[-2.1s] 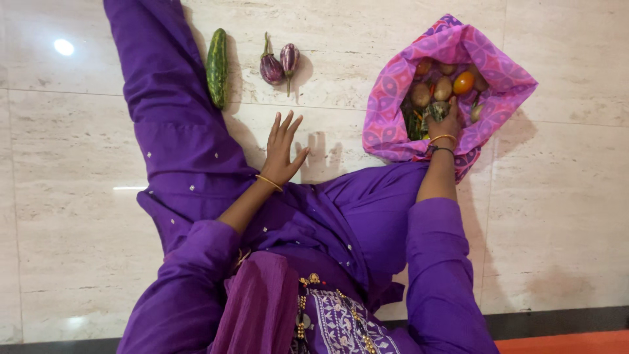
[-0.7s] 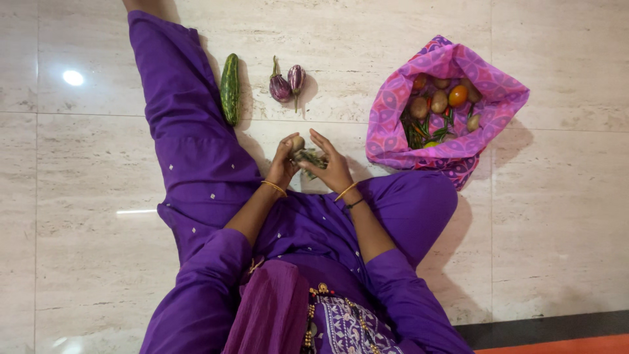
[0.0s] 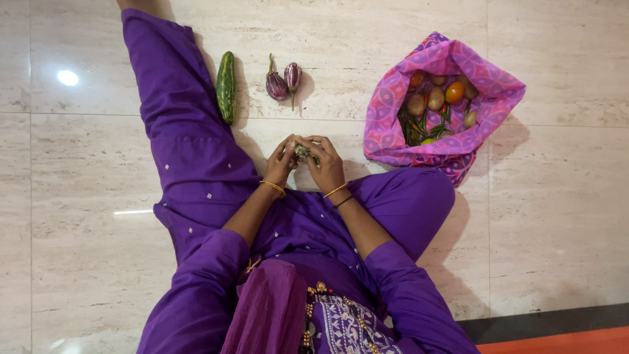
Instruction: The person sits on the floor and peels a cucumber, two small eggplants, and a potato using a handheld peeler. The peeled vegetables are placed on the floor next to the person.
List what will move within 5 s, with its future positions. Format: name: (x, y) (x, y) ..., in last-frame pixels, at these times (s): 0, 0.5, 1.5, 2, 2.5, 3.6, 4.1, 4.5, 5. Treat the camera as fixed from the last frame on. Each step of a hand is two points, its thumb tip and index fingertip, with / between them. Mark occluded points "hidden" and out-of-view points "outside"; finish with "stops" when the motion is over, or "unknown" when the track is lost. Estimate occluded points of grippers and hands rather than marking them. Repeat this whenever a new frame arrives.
patterned green cloth: (303, 152) (315, 145) (300, 149) (305, 147) (310, 147) (302, 150) (313, 145) (302, 152) (305, 145)
round brown potato: (294, 147) (299, 147) (294, 150) (294, 147) (307, 158) (289, 151) (304, 152) (291, 143) (297, 147)
left hand: (294, 146)/(296, 137) (299, 148)/(302, 141) (286, 143)/(292, 136) (294, 148)/(289, 141) (301, 154)/(304, 149) (287, 147)/(292, 145) (305, 160)/(297, 145) (292, 148)/(288, 134) (289, 148)/(293, 137)
right hand: (309, 156)/(298, 137) (314, 148)/(309, 132) (311, 156)/(297, 139) (315, 150)/(304, 134) (321, 148)/(307, 134) (314, 153)/(299, 141) (321, 149)/(310, 133) (314, 157)/(300, 142) (317, 153)/(309, 136)

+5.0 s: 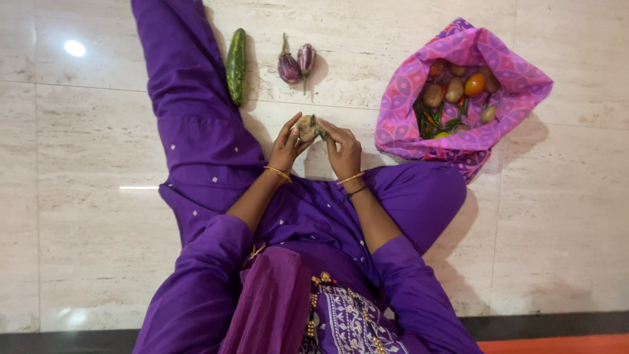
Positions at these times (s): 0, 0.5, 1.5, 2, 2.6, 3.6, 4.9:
round brown potato: (306, 129) (309, 135) (305, 128) (308, 127) (311, 139) (293, 132) (302, 128)
left hand: (298, 130)/(303, 118) (299, 132)/(316, 137) (299, 128)/(297, 126) (310, 137)/(305, 140) (320, 150)/(308, 128) (297, 129)/(297, 121) (305, 137)/(294, 118)
right hand: (327, 136)/(320, 118) (333, 140)/(322, 119) (327, 139)/(315, 120) (330, 135)/(325, 117) (330, 134)/(321, 121) (318, 140)/(310, 126) (325, 140)/(310, 125)

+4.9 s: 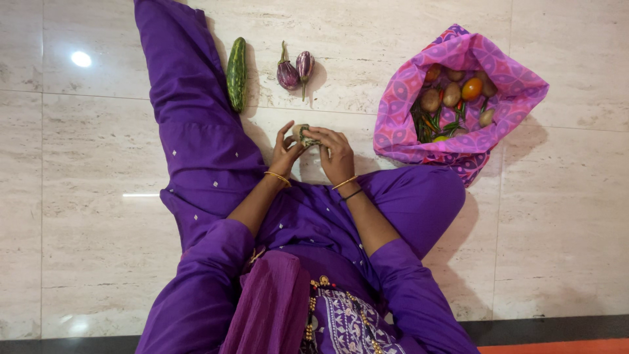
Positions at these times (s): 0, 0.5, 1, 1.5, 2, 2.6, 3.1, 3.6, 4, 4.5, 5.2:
patterned green cloth: (308, 137) (317, 137) (321, 141) (310, 135) (315, 133) (318, 135) (308, 139) (315, 130) stops
round brown potato: (300, 134) (313, 145) (308, 145) (298, 137) (301, 136) (313, 146) (293, 126) (306, 139) (305, 139) (294, 132) (299, 138)
left hand: (303, 143)/(292, 124) (317, 156)/(307, 136) (313, 155)/(305, 134) (304, 141)/(297, 127) (305, 140)/(301, 129) (309, 144)/(313, 142) (289, 129)/(285, 118) (307, 145)/(298, 125) (306, 143)/(298, 127) (294, 134)/(283, 127) (297, 135)/(293, 132)

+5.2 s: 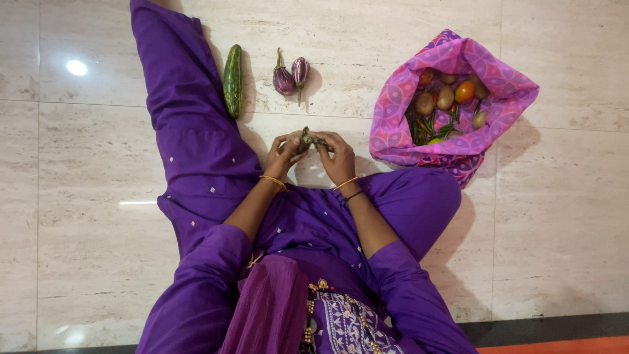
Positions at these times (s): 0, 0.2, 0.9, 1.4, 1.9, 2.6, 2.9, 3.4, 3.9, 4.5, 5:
patterned green cloth: (312, 140) (309, 141) (315, 136) (309, 141) (313, 138) (410, 103) (436, 97) (431, 105) (424, 102) (445, 97) (314, 149)
round brown potato: (297, 143) (295, 139) (305, 147) (291, 134) (297, 138) (327, 123) (344, 87) (359, 69) stops
left hand: (295, 140)/(291, 137) (293, 139)/(288, 138) (306, 151)/(301, 138) (296, 142)/(286, 123) (303, 146)/(292, 128) (334, 131)/(327, 110) (350, 99)/(347, 77) (346, 85)/(358, 62) (348, 137)/(343, 116) (333, 161)/(331, 141) (306, 143)/(307, 129)
right hand: (319, 144)/(313, 132) (316, 146)/(308, 134) (322, 142)/(313, 128) (315, 146)/(307, 132) (318, 145)/(311, 130) (409, 105)/(413, 99) (432, 100)/(442, 96) (429, 105)/(433, 95) (422, 109)/(433, 96) (433, 109)/(450, 94) (311, 156)/(316, 142)

